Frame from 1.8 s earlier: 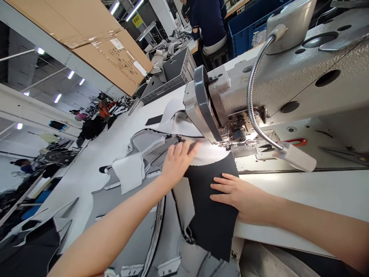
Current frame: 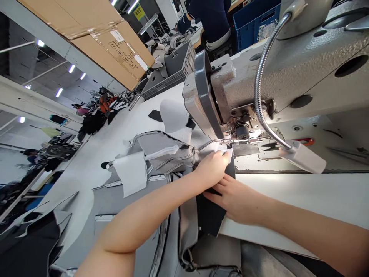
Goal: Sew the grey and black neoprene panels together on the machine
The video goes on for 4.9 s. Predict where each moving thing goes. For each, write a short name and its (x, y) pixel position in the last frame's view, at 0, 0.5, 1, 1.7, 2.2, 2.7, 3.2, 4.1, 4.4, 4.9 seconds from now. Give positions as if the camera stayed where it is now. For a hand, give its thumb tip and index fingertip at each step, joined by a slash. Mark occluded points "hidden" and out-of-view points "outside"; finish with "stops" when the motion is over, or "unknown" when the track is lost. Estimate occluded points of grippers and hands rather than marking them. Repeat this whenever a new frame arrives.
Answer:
large grey neoprene assembly with white strips: (147, 189) (150, 190) (150, 191) (139, 207) (121, 206) (140, 190) (149, 192) (154, 189) (156, 186) (161, 186)
small black neoprene panel: (211, 209) (211, 202) (219, 191) (213, 187) (213, 187) (215, 178) (221, 201) (223, 176) (229, 164) (229, 169)
left hand: (217, 165)/(228, 157) (222, 160)/(229, 157) (217, 165)/(226, 156) (195, 179)/(191, 170) (185, 177)/(191, 172) (195, 181)/(205, 175) (217, 193)/(226, 185) (220, 172)/(225, 163) (225, 162)/(227, 153) (222, 166)/(227, 165)
right hand: (219, 206)/(203, 193) (216, 194)/(205, 186) (217, 222)/(204, 206) outside/(221, 260) unknown

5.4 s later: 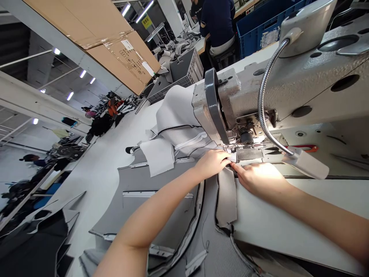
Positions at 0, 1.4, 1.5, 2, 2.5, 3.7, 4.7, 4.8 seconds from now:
large grey neoprene assembly with white strips: (167, 181) (176, 174) (176, 174) (177, 180) (170, 187) (119, 227) (100, 230) (103, 228)
left hand: (229, 160)/(231, 160) (227, 151)/(227, 156) (227, 151)/(227, 156) (227, 151)/(227, 157) (215, 157)/(215, 156) (169, 174)/(176, 172) (133, 192)/(139, 190) (139, 186)/(144, 186)
right hand: (243, 173)/(233, 164) (240, 168)/(237, 158) (240, 168)/(237, 158) (242, 171)/(239, 164) (248, 183)/(241, 176) (188, 180)/(180, 185) (159, 189)/(165, 193) (161, 187)/(170, 193)

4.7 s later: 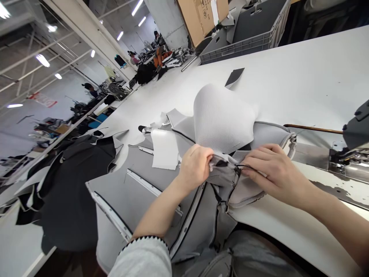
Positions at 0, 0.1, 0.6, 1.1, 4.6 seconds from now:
left hand: (209, 155)/(214, 156) (211, 151)/(214, 153) (217, 150)/(220, 154) (213, 130)/(216, 131) (277, 179)/(312, 148)
right hand: (245, 167)/(244, 173) (249, 165)/(254, 176) (252, 165)/(270, 178) (267, 169)/(254, 162) (295, 153)/(284, 141)

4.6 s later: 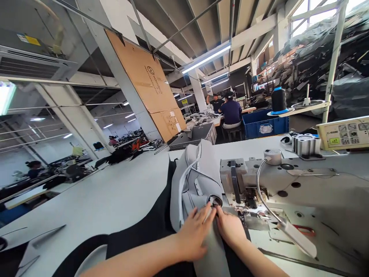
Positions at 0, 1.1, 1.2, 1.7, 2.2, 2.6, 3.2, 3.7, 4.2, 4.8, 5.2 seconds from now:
grey neoprene assembly with rounded flap: (197, 189) (201, 169) (201, 168) (192, 192) (192, 191) (191, 187) (190, 185) (191, 183) (188, 194) stops
large black neoprene panel: (153, 235) (176, 260) (176, 257) (187, 276) outside outside (177, 254) (167, 260) (142, 239) (144, 231) (144, 231)
left hand: (206, 243)/(216, 210) (178, 180)/(178, 184) (187, 192)/(186, 196) (201, 237)/(195, 232) (187, 259)/(201, 220) (189, 233)/(202, 220) (194, 222)/(202, 213) (198, 222)/(204, 216) (207, 223)/(202, 234) (203, 225)/(210, 225) (203, 226)/(209, 226)
right hand: (218, 217)/(213, 208) (217, 227)/(208, 209) (215, 226)/(209, 204) (221, 227)/(206, 213) (211, 222)/(206, 213) (209, 219)/(205, 212) (212, 216)/(205, 208) (219, 220)/(205, 209) (221, 224)/(209, 213) (219, 222)/(207, 213) (222, 226)/(210, 220)

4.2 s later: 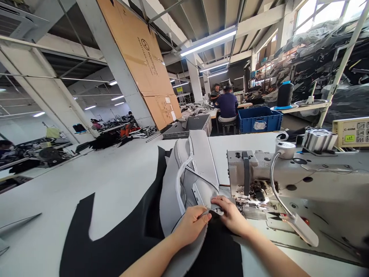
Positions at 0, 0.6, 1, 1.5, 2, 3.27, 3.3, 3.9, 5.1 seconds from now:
grey neoprene assembly with rounded flap: (189, 185) (188, 187) (187, 186) (188, 186) (188, 183) (200, 185) stops
large black neoprene panel: (147, 235) (149, 226) (149, 226) (149, 226) (152, 225) (206, 263) (206, 263) (202, 223) (190, 220)
left hand: (211, 214)/(205, 224) (207, 216)/(214, 215) (206, 216)/(212, 216) (211, 215)/(209, 227) (216, 223)/(211, 234) (240, 227)/(236, 223) (240, 226)/(237, 222) (239, 232)/(241, 225) (230, 234)/(236, 231)
right hand: (222, 214)/(209, 204) (220, 212)/(207, 203) (223, 216)/(211, 210) (222, 218)/(213, 209) (220, 212)/(213, 207) (249, 261)/(233, 246) (251, 263)/(234, 247) (247, 222)/(238, 220) (242, 233)/(243, 237)

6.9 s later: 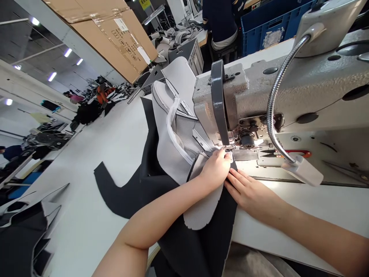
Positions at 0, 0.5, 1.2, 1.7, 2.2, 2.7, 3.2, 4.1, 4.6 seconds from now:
grey neoprene assembly with rounded flap: (183, 138) (184, 138) (183, 138) (184, 138) (184, 138) (183, 140) (185, 140) (186, 137) (189, 124)
large black neoprene panel: (176, 223) (175, 221) (174, 220) (176, 221) (176, 224) (172, 226) (172, 221) (168, 206) (166, 170)
left hand: (227, 160)/(228, 160) (228, 160)/(228, 160) (224, 161)/(228, 162) (227, 160)/(229, 163) (229, 160)/(229, 162) (229, 167)/(226, 170) (238, 178)/(235, 168) (214, 181)/(228, 161) (218, 182)/(228, 157)
right hand: (234, 193)/(224, 181) (234, 190)/(223, 179) (231, 193)/(221, 181) (233, 191)/(224, 179) (233, 189)/(223, 178) (229, 200)/(223, 189) (228, 226)/(220, 216) (206, 229)/(199, 221) (197, 230)/(196, 198)

